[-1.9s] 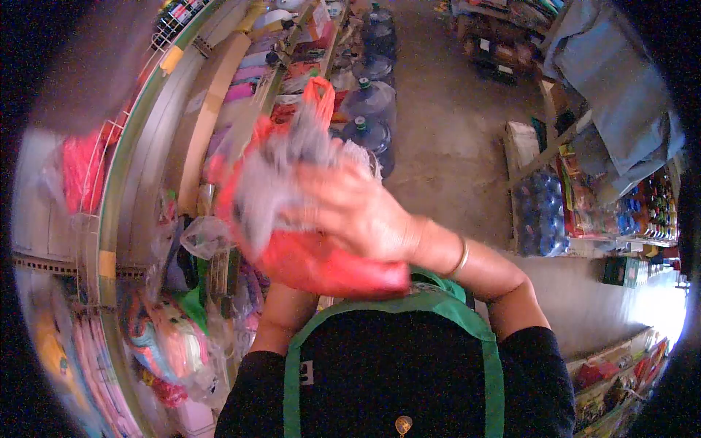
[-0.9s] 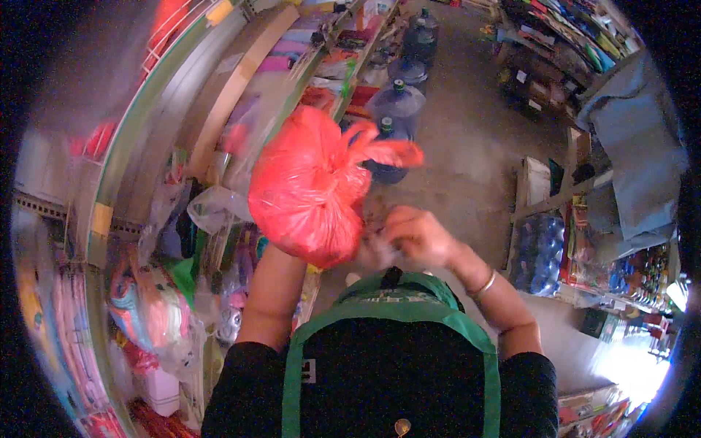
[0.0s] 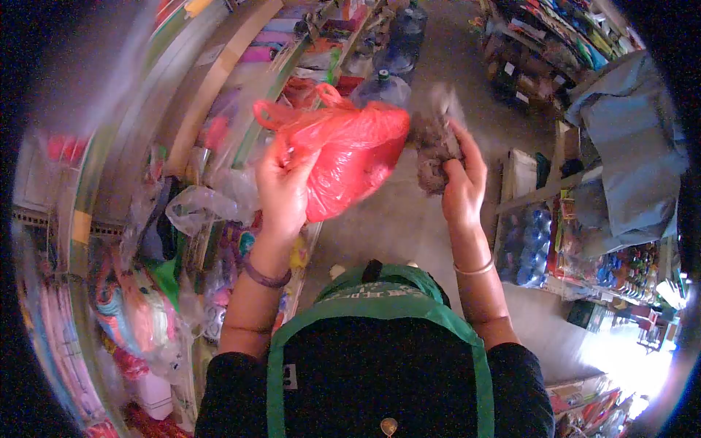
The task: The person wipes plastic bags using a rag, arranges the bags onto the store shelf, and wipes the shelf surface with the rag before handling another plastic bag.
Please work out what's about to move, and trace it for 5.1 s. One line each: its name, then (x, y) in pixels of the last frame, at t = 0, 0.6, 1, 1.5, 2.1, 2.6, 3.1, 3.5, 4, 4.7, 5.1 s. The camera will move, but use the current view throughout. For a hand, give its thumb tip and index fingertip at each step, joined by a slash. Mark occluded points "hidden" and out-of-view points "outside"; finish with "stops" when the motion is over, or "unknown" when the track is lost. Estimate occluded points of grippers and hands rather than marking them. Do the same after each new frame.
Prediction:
knotted red plastic bag: (345, 153) (350, 177) (334, 186) (346, 211) (363, 153) (350, 200) (345, 233) (322, 149) (317, 143) (324, 173) (329, 170)
grey rag: (436, 142) (430, 167) (366, 130) (332, 150) (436, 138) (391, 165) (321, 171) (448, 141) (370, 207) (388, 160) (377, 208)
left hand: (317, 147)/(310, 125) (326, 169)/(316, 146) (333, 173)/(321, 150) (351, 165)/(343, 138) (344, 191)/(326, 153) (329, 199)/(326, 173) (323, 180)/(326, 157) (292, 170)/(280, 136) (292, 153)/(286, 131) (303, 194)/(311, 173) (321, 188)/(311, 166)
right hand: (439, 164)/(434, 131) (432, 162)/(424, 137) (384, 179)/(378, 154) (371, 175)/(372, 140) (448, 119)/(439, 109) (386, 185)/(384, 180) (362, 181)/(362, 162) (445, 146)/(440, 148) (382, 216)/(374, 206) (391, 206)/(387, 199) (380, 249)/(365, 239)

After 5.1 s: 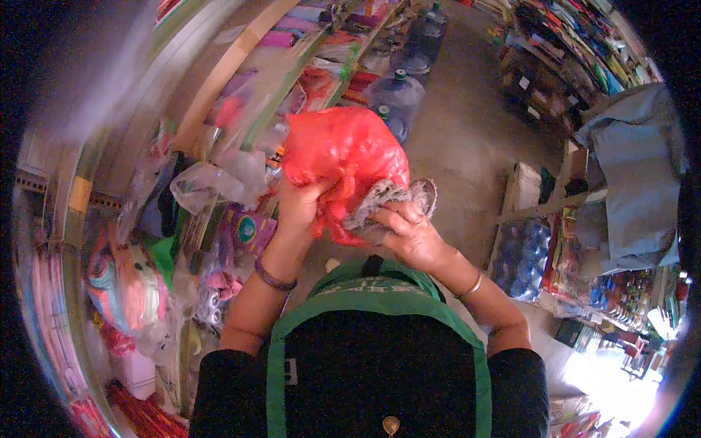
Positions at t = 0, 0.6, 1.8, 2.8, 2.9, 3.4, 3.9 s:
knotted red plastic bag: (343, 162) (347, 226) (244, 119) hidden hidden hidden hidden
grey rag: (389, 205) (334, 150) hidden outside outside hidden (58, 149)
left hand: (335, 178)/(326, 156) (320, 186)/(315, 159) (173, 184)/(159, 136) unknown
right hand: (387, 247)/(374, 235) (370, 197)/(364, 189) (309, 91)/(300, 78) unknown

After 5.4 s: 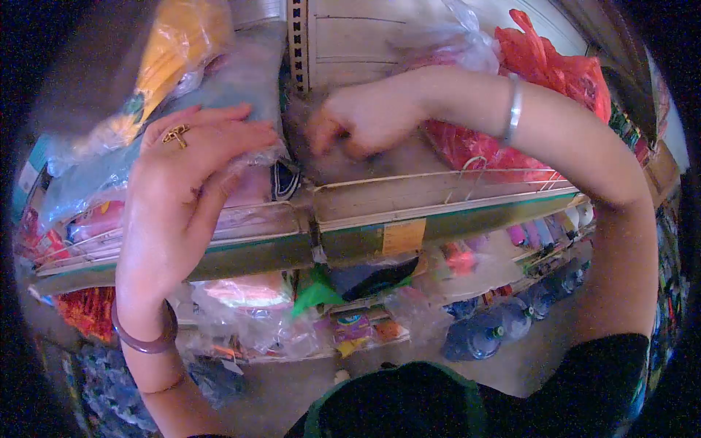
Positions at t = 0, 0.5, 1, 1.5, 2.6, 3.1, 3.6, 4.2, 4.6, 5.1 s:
grey rag: (340, 148) (407, 97) (381, 139) (330, 113) (505, 165) (389, 241) (400, 240) (546, 224) (551, 242) (486, 312)
left hand: (231, 170)/(259, 132) (334, 120)/(328, 110) (294, 72)/(291, 68) (284, 60)/(284, 64) (289, 70)/(287, 69) (289, 68)/(290, 68) (286, 72)/(284, 68) (298, 61)/(297, 53) (397, 283)/(396, 254) (396, 283)/(398, 260)
right hand: (355, 148)/(331, 148) (405, 76)/(387, 58) (413, 156)/(371, 134) (323, 122)/(307, 113) (510, 213)/(504, 156) (395, 298)/(379, 265) (394, 275)/(377, 259) (538, 231)/(546, 213) (549, 244)/(554, 234) (498, 321)/(497, 299)

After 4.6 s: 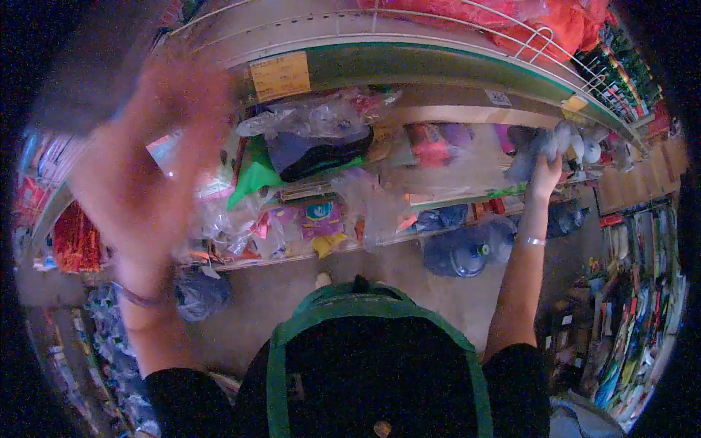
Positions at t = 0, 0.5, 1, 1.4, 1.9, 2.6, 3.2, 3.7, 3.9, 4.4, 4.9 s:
grey rag: (544, 151) (452, 211) (438, 235) hidden hidden (506, 418) (504, 412) (522, 403) (514, 415) (506, 424) outside
clear plastic bag with red item inside: (411, 151) (411, 151) (337, 136) (381, 187) (487, 273) (537, 314) (518, 347) (550, 309) (524, 336) (519, 328) (511, 366)
left hand: (214, 107)/(212, 74) (319, 152)/(316, 122) (318, 171)/(330, 168) (345, 219)/(357, 232) (418, 230)/(430, 196) (524, 387)/(532, 379) (503, 421)/(517, 416) (511, 403)/(530, 390) (503, 415)/(508, 415) (478, 378)/(484, 377) (468, 381)/(469, 379)
right hand: (542, 151)/(549, 143) (466, 225)/(468, 199) (454, 226)/(442, 208) (457, 248)/(452, 239) (530, 368)/(531, 359) (516, 428)/(522, 417) (525, 410)/(528, 405) (499, 408)/(524, 408) (517, 407)/(528, 398) (523, 425)/(528, 412) (534, 434)/(539, 425)

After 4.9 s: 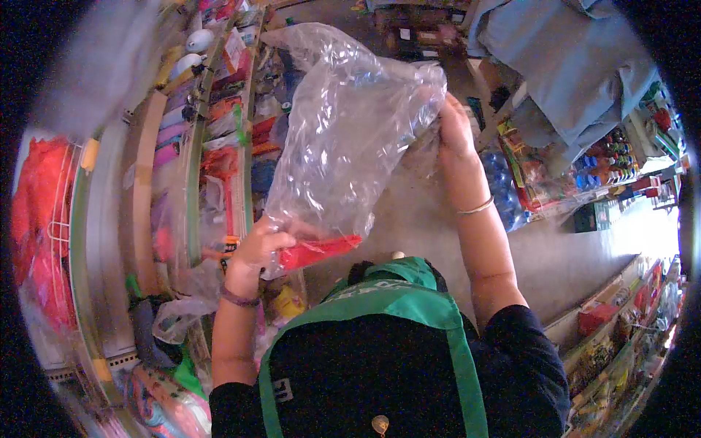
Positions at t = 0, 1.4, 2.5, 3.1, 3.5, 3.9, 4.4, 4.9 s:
grey rag: (436, 142) (391, 254) (325, 272) (496, 195) (355, 273) (436, 190) (477, 247) (482, 288)
clear plastic bag with red item inside: (345, 142) (375, 276) (390, 256) (346, 196) (396, 242) (387, 265) stops
left hand: (291, 243)/(309, 230) (339, 281)/(343, 279) (343, 273)/(344, 271) (322, 243)/(332, 231) (345, 303)/(360, 296) (352, 301)/(365, 295) (342, 303)/(356, 296) (339, 299)/(351, 286)
right hand: (428, 93)/(414, 87) (413, 273)/(400, 270) (377, 269)/(356, 253) (508, 191)/(502, 182) (389, 279)/(368, 270) (442, 197)/(431, 181) (469, 237)/(471, 234) (473, 279)/(470, 275)

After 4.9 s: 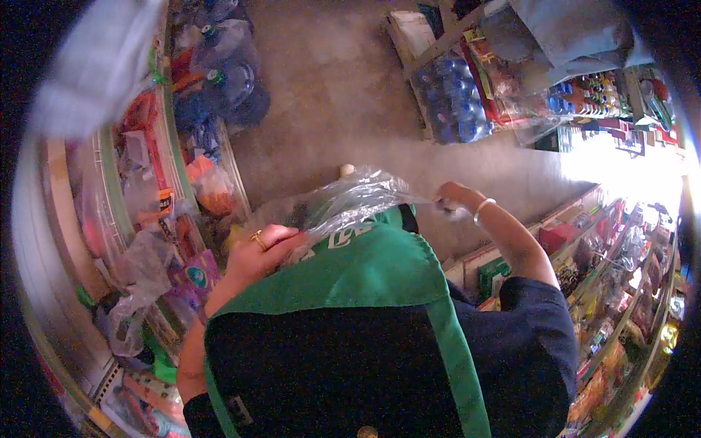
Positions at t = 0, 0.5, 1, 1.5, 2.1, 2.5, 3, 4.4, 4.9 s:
grey rag: (449, 206) (369, 181) (263, 155) (327, 121) (391, 189) (393, 159) (397, 79) (373, 13) (407, 12)
clear plastic bag with red item inside: (340, 205) (339, 194) (363, 195) (326, 200) (336, 203) (373, 214) (260, 141) outside outside
left hand: (289, 255)/(301, 236) (293, 254)/(297, 231) (319, 240)/(333, 227) (307, 240)/(312, 239) (291, 241)/(300, 238) (307, 236)/(314, 237) (156, 161)/(151, 139) (120, 186)/(138, 113) (129, 104)/(132, 77)
right hand: (438, 196)/(434, 191) (396, 198)/(384, 193) (329, 174)/(291, 158) (342, 125)/(321, 113) (408, 194)/(393, 188) (316, 192)/(295, 195) (393, 79)/(371, 48) outside outside

